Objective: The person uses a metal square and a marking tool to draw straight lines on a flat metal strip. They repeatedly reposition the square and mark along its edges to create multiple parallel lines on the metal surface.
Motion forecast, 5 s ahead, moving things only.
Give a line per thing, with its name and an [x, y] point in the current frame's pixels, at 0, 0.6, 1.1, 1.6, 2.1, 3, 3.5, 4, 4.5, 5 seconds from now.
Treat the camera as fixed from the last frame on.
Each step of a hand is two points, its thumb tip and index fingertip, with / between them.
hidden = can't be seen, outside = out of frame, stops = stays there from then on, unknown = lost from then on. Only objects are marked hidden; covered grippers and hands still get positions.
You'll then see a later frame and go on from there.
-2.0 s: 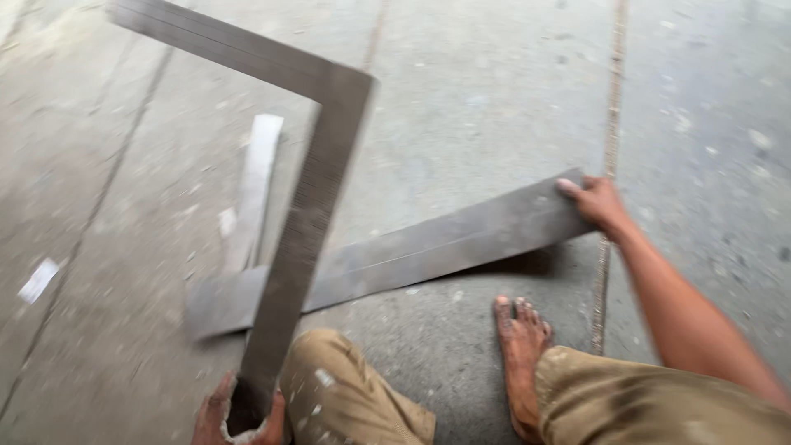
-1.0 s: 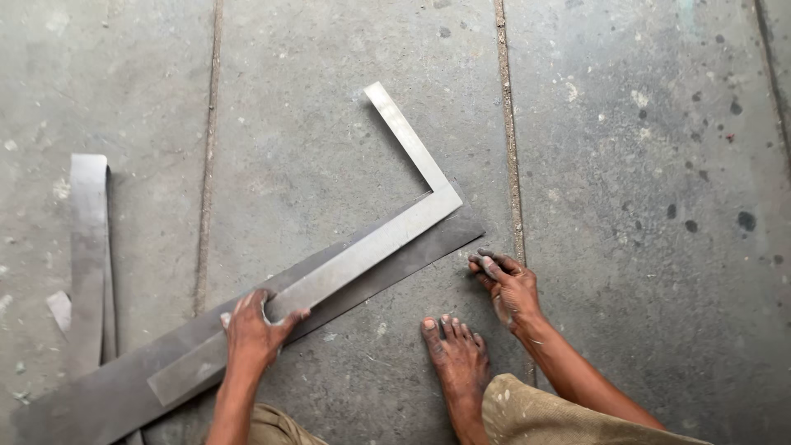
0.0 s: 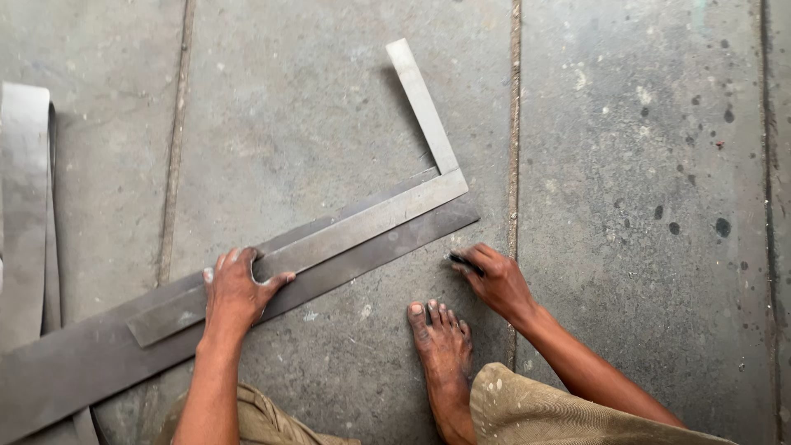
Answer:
L-shaped metal square: [356, 230] [355, 232] [357, 231] [362, 230] [364, 230] [371, 226] [374, 228] [375, 228] [371, 232] [374, 225]
small black marking tool: [465, 262] [453, 215] [451, 212] [451, 227] [452, 243] [408, 242] [391, 252] [387, 258] [408, 253] [386, 252]
left hand: [294, 279]/[258, 256] [301, 280]/[265, 260] [302, 282]/[269, 260] [301, 278]/[267, 253] [302, 280]/[267, 256] [302, 278]/[270, 257] [302, 280]/[273, 254] [305, 280]/[275, 255] [303, 283]/[272, 265] [300, 279]/[270, 263]
right hand: [460, 271]/[454, 258] [452, 221]/[450, 211] [449, 218]/[447, 210] [482, 254]/[483, 259] [448, 249]/[447, 236] [407, 250]/[403, 239] [389, 258]/[386, 249] [385, 267]/[378, 257] [405, 257]/[401, 246] [386, 257]/[381, 245]

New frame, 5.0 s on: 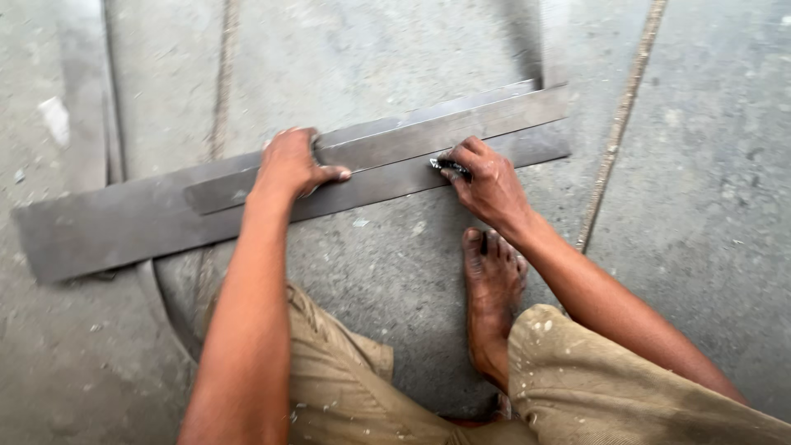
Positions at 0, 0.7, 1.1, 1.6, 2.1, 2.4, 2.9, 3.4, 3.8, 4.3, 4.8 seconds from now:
L-shaped metal square: [438, 133] [428, 137] [429, 140] [431, 135] [429, 132] [428, 134] [401, 177] [409, 184] [407, 181] [400, 180] [399, 182]
small black marking tool: [449, 166] [433, 165] [430, 169] [465, 155] [454, 150] [458, 164] [602, 146] [556, 178] [557, 119] [530, 162] [524, 139]
left hand: [348, 179]/[318, 155] [346, 182]/[316, 158] [346, 182]/[319, 157] [346, 176]/[317, 153] [347, 178]/[316, 154] [346, 178]/[313, 157] [303, 192]/[261, 167] [366, 183]/[326, 190] [363, 181]/[321, 187] [360, 176]/[312, 188] [356, 177]/[312, 190]
right hand: [447, 172]/[445, 157] [431, 171]/[429, 161] [453, 166]/[435, 164] [464, 159]/[466, 150] [462, 154]/[458, 153] [478, 158]/[460, 163] [585, 156]/[586, 144] [557, 180]/[556, 174] [564, 127]/[561, 121] [539, 168]/[530, 153] [528, 143]/[521, 126]

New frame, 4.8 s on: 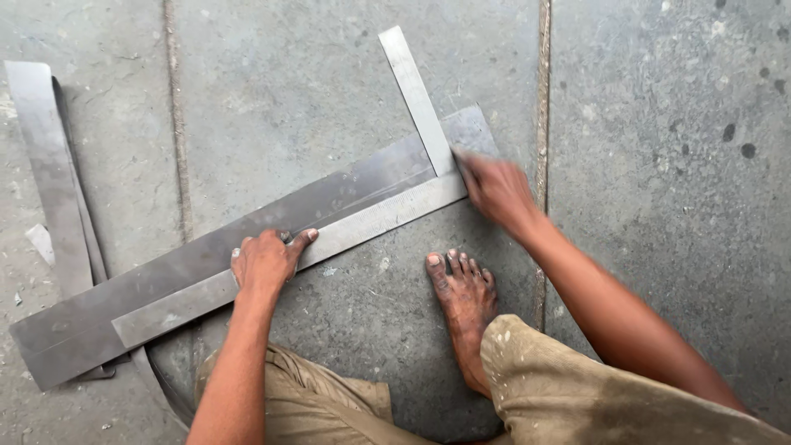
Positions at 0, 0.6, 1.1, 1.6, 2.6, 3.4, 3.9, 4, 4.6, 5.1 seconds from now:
L-shaped metal square: [358, 227] [308, 255] [304, 254] [303, 259] [303, 260] [338, 231] stops
wide flat metal strip: [266, 240] [266, 240] [266, 240] [266, 240] [274, 241] [329, 209] stops
small black marking tool: [462, 163] [467, 194] [412, 172] [442, 166] [502, 155] [487, 171] [455, 162] [449, 156] [446, 180] [444, 161]
left hand: [314, 234]/[279, 253] [258, 266]/[225, 276] [256, 263]/[220, 281] [257, 267]/[223, 280] [249, 271]/[226, 294] [287, 243]/[255, 266] [289, 246]/[255, 268] [290, 248]/[254, 270] [293, 242]/[252, 256] [291, 244]/[257, 269]
right hand: [466, 166]/[456, 152] [474, 205]/[472, 195] [419, 180]/[411, 155] [434, 234]/[423, 221] [510, 161]/[514, 156] [490, 178]/[487, 170] [462, 172]/[461, 151] [454, 166]/[448, 142] [448, 181]/[436, 163] [449, 166]/[437, 150]

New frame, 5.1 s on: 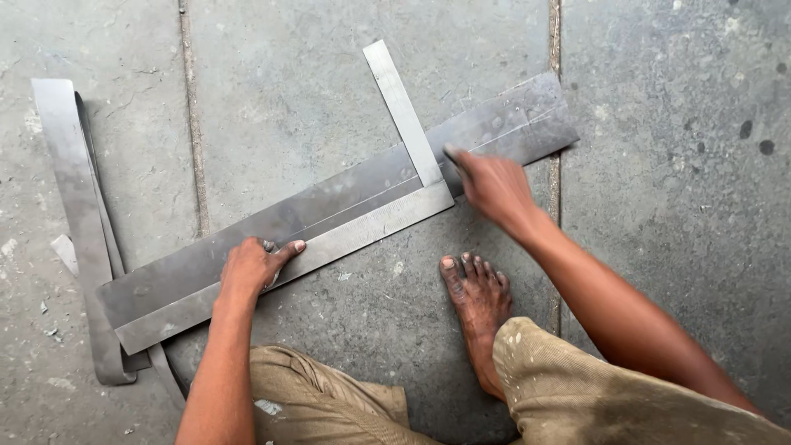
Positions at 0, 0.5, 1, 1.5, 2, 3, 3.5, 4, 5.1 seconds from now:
L-shaped metal square: [351, 237] [350, 238] [351, 239] [320, 225] [325, 209] [329, 208] [334, 210] [332, 208] [340, 208]
small black marking tool: [454, 162] [469, 194] [468, 216] [501, 197] [487, 230] [416, 195] [431, 225] [418, 197] [497, 172]
left hand: [305, 246]/[272, 271] [307, 245]/[269, 262] [303, 247]/[269, 258] [288, 260]/[245, 244] [295, 246]/[259, 225] [299, 247]/[264, 221] stops
right hand: [459, 166]/[447, 152] [477, 199]/[458, 183] [478, 220]/[460, 202] [491, 208]/[492, 200] [482, 235]/[487, 223] [414, 201]/[413, 191] [438, 222]/[426, 221] [417, 201]/[419, 195] [475, 175]/[491, 167]

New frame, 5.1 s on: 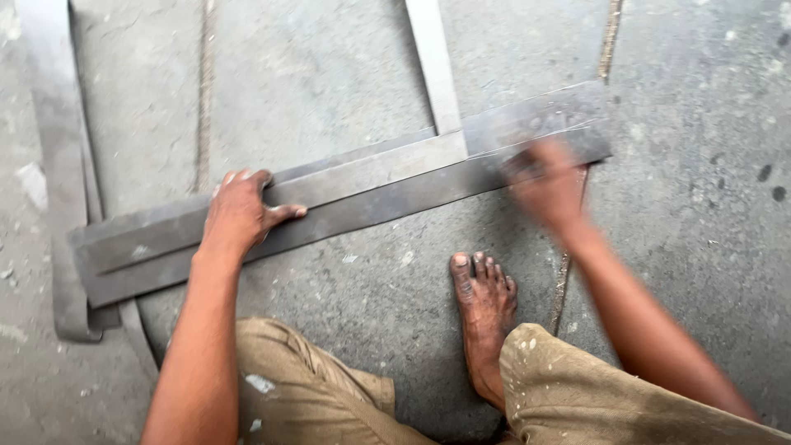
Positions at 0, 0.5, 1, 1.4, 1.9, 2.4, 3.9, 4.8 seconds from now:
L-shaped metal square: [351, 178] [350, 178] [352, 177] [361, 172] [356, 172] [355, 171] [354, 168] [368, 171]
small black marking tool: [519, 164] [460, 198] [462, 194] [365, 203] [354, 204] [350, 199] [373, 189] [390, 248]
left hand: [304, 214]/[271, 183] [238, 242]/[194, 206] [242, 238]/[201, 198] [244, 233]/[205, 192] [242, 233]/[205, 203] [243, 230]/[204, 198] [243, 228]/[200, 195] [247, 230]/[212, 194]
right hand: [496, 164]/[513, 159] [448, 194]/[450, 157] [452, 193]/[453, 158] [377, 208]/[364, 196] [354, 210]/[353, 200] [353, 204]/[354, 199] [376, 195]/[373, 186] [391, 248]/[388, 243]

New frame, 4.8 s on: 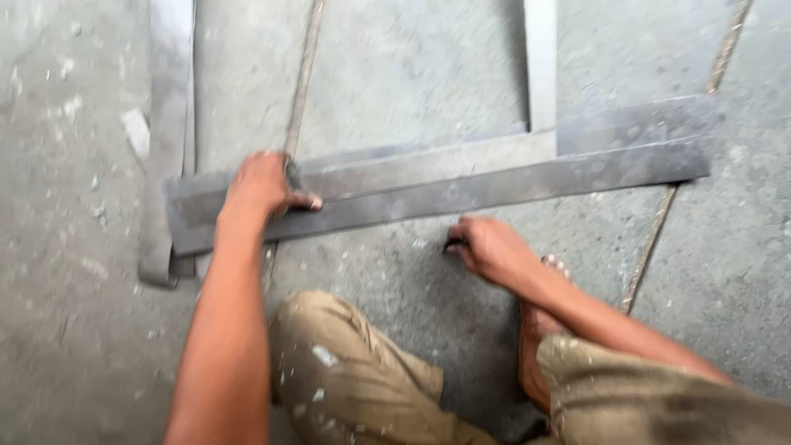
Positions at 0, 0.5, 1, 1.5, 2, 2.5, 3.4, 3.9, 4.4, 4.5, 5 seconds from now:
L-shaped metal square: [439, 164] [387, 199] [387, 205] [385, 203] [386, 209] [368, 219] [410, 193] [424, 194] [417, 189] [413, 188] [404, 188]
wide flat metal strip: [433, 180] [433, 180] [433, 180] [433, 180] [427, 181] [428, 206] [526, 147] [518, 147] stops
small black marking tool: [454, 244] [549, 215] [545, 163] [505, 175] [500, 159] [684, 221] [685, 152] [513, 215] [512, 214] [508, 213] [543, 136]
left hand: [316, 205]/[287, 166] [319, 203]/[280, 191] [319, 208]/[270, 213] [318, 206]/[269, 210] [317, 211]/[269, 208] [295, 213]/[255, 223] [346, 193]/[304, 184] [346, 193]/[302, 204] [349, 185]/[300, 191] [347, 184]/[298, 193] [346, 182]/[303, 188]
right hand: [455, 243]/[452, 238] [546, 216]/[546, 204] [555, 178]/[556, 167] [512, 177]/[506, 157] [505, 161]/[501, 140] [693, 232]/[701, 227] [674, 157]/[675, 153] [523, 224]/[526, 218] [521, 222]/[524, 215] [521, 223]/[522, 217] [550, 147]/[551, 136]

